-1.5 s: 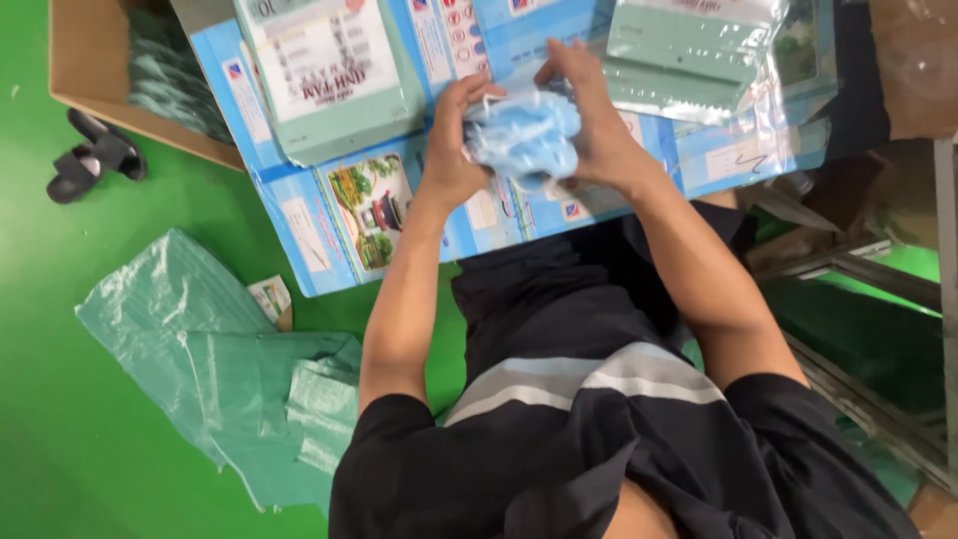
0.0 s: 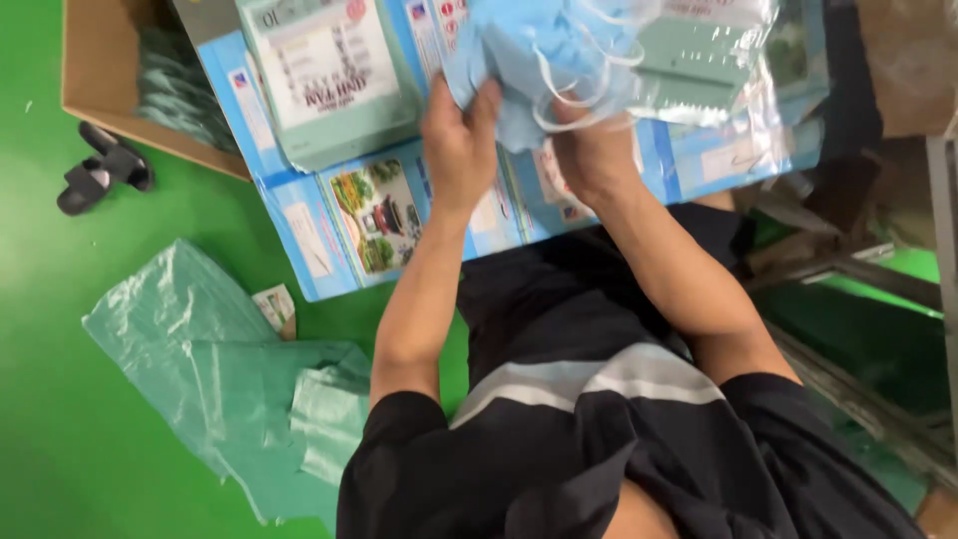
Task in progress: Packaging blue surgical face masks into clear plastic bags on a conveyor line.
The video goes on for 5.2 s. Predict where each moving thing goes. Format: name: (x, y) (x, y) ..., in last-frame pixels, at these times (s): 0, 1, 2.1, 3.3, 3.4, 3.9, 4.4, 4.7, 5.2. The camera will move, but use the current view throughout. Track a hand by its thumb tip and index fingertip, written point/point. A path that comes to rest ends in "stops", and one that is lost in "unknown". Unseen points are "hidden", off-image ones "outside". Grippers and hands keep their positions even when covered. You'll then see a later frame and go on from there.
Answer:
stack of blue face masks: (546, 63) (539, 100) (514, 100) (674, 72) (651, 75) (630, 96) (679, 99) (754, 70) (710, 78)
clear and green printed plastic bag: (696, 57) (696, 57) (696, 57) outside outside (698, 8) (779, 25) (770, 64) (706, 69)
left hand: (480, 80)/(468, 53) (516, 136)/(452, 76) (505, 134)/(476, 81) (621, 43)/(607, 5) (623, 54)/(624, 49) (607, 59)/(608, 53) (629, 107)/(619, 87) (617, 86)/(643, 94) (600, 87)/(605, 58)
right hand: (550, 107)/(555, 79) (545, 122)/(562, 75) (504, 143)/(520, 52) (699, 59)/(711, 30) (713, 45)/(724, 24) (701, 82)/(749, 61) (754, 73)/(744, 28) (683, 124)/(696, 79) (568, 201)/(549, 195)

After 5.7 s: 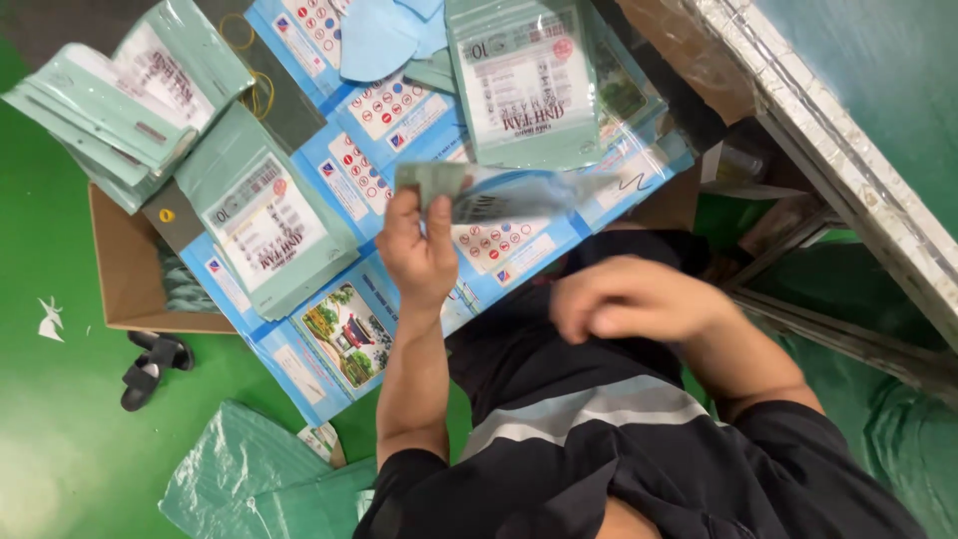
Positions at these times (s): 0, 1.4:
stack of blue face masks: (516, 198) (570, 252)
clear and green printed plastic bag: (509, 195) (571, 241)
left hand: (448, 197)/(439, 177) (550, 238)/(548, 226)
right hand: (587, 321)/(567, 331) (575, 238)/(573, 222)

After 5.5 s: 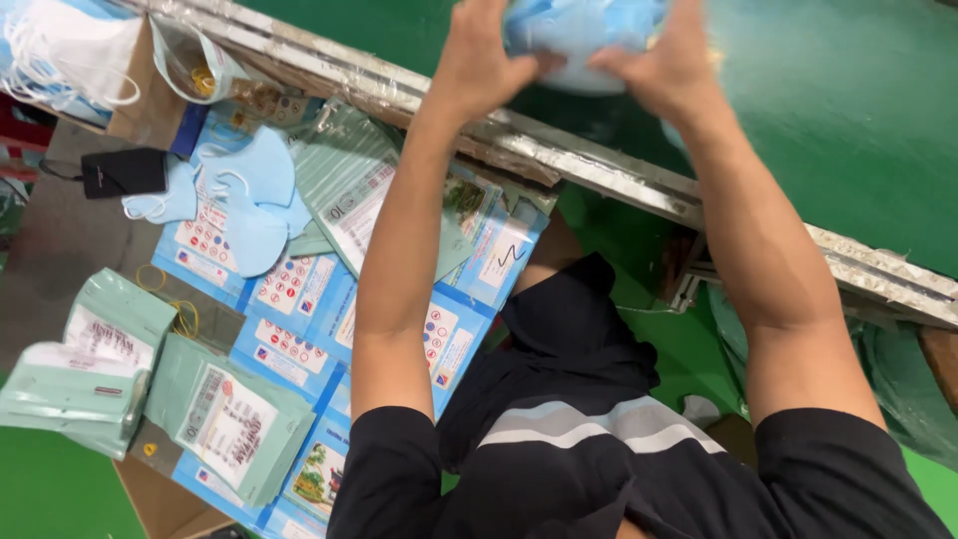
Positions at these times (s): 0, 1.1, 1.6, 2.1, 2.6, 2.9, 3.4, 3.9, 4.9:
stack of blue face masks: (584, 36) (609, 31) (638, 25) (614, 22) (601, 28) (574, 43) (409, 275) (447, 338) (434, 306)
clear and green printed plastic bag: (364, 202) (364, 202) (364, 202) (364, 202) (364, 202) (364, 202) (364, 202) (364, 202) (350, 317)
left hand: (561, 69)/outside (589, 83)/outside unknown
right hand: (587, 64)/outside (611, 46)/(623, 12) (651, 12)/outside (613, 51)/(618, 14) (596, 68)/(606, 15) (560, 106)/(564, 53) (440, 334)/(416, 302) (447, 338)/(418, 311) (421, 253)/(417, 256)

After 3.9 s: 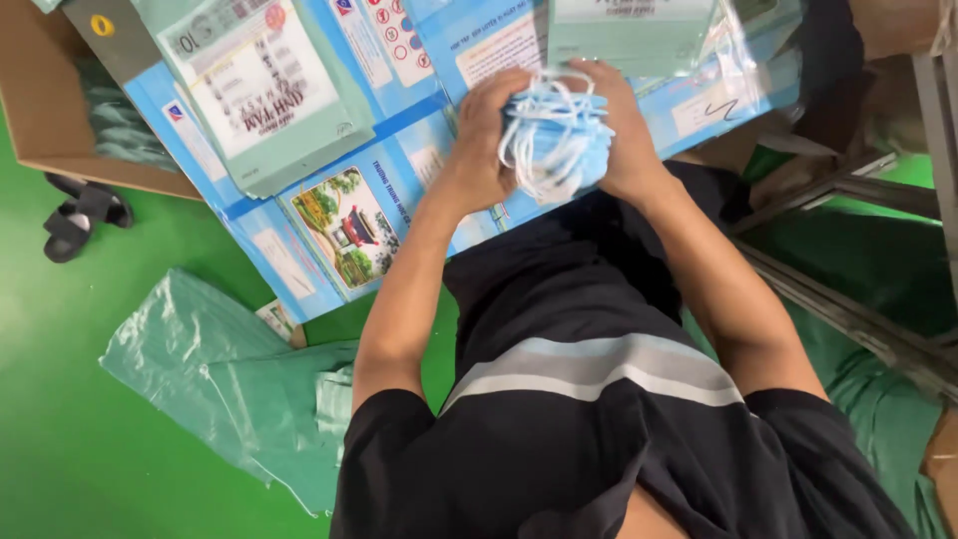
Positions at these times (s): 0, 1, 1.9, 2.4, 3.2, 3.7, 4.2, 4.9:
stack of blue face masks: (557, 138) (577, 89) (614, 99) (633, 41) (637, 175) hidden hidden (880, 206)
clear and green printed plastic bag: (629, 33) outside outside (643, 18) (640, 160) (660, 172) (835, 168) (895, 192)
left hand: (543, 154)/(518, 71) (550, 80)/(553, 71) (572, 114)/(566, 81) (514, 81)/(545, 61) (626, 174)/(625, 90) (627, 161)/(651, 150) (765, 139)/(834, 120) (900, 97)/outside
right hand: (551, 138)/(563, 78) (639, 6)/(640, 3) (664, 48)/(680, 4) (572, 121)/(583, 91) (671, 158)/(689, 139) (687, 168)/(696, 154) (847, 164)/(866, 146) outside

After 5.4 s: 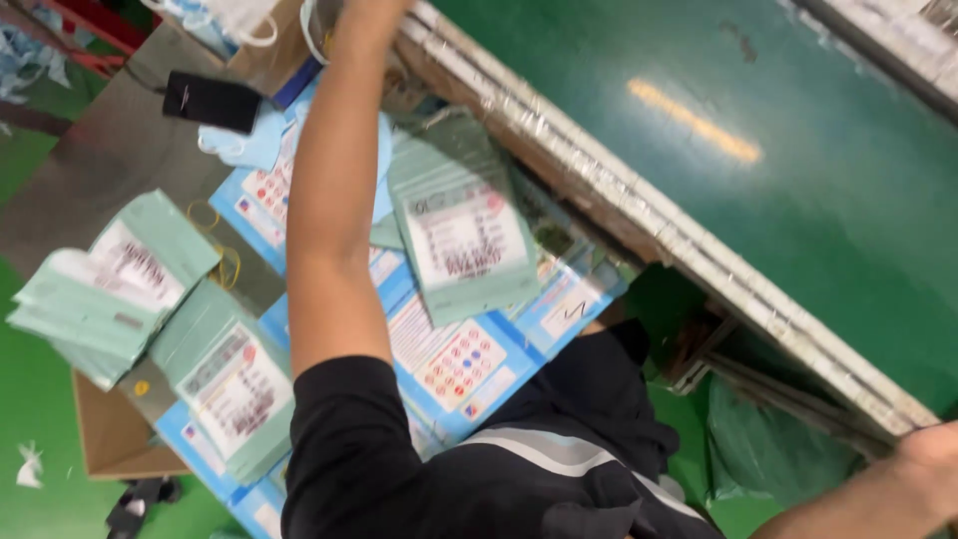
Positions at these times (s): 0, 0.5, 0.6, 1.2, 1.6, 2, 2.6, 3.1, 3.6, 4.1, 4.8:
stack of blue face masks: hidden hidden (720, 93) (778, 145) (719, 103) (711, 114) (625, 188) (411, 298) (410, 376) (348, 345) (316, 336)
clear and green printed plastic bag: (467, 232) (467, 232) (467, 232) (467, 232) (467, 232) (467, 232) (467, 232) (467, 232) (467, 232) (467, 232) (430, 253)

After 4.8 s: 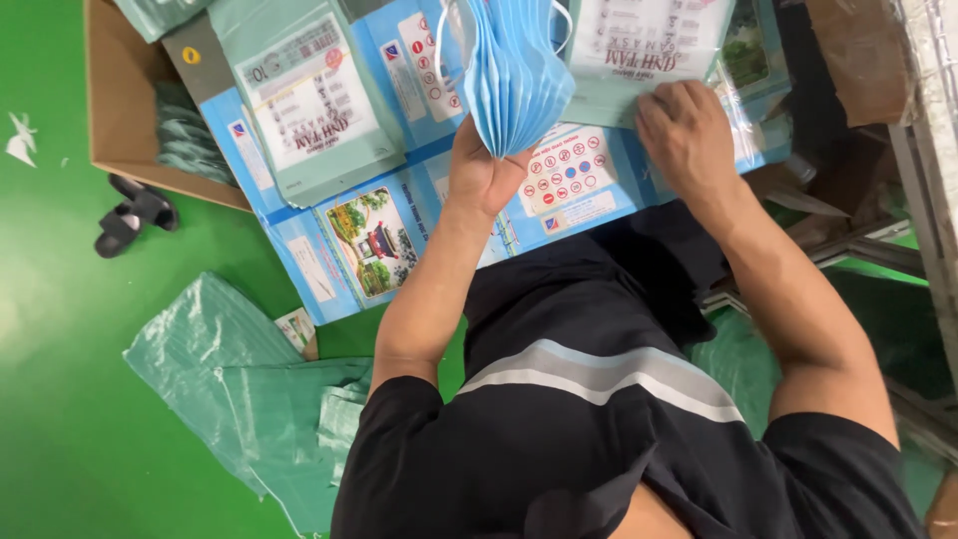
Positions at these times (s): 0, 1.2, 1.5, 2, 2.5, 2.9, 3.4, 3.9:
stack of blue face masks: (509, 75) (605, 144) (610, 154) (641, 139) (724, 82) (727, 177) hidden hidden
clear and green printed plastic bag: (647, 45) (624, 52) (634, 63) (757, 41) (716, 59) (704, 164) (708, 223) (722, 216)
left hand: (488, 107)/(505, 90) (582, 138)/(580, 127) (585, 130)/(578, 116) (595, 144)/(590, 116) (599, 101)/(627, 84) (658, 168)/(667, 149) (698, 224)/(734, 198) (694, 216)/(728, 212)
right hand: (646, 119)/(644, 103) (661, 72)/(673, 71) (637, 126)/(647, 118) (688, 106)/(693, 69) (642, 153)/(642, 124) (751, 207)/(809, 165) (742, 238)/(757, 219) (739, 242)/(758, 225)

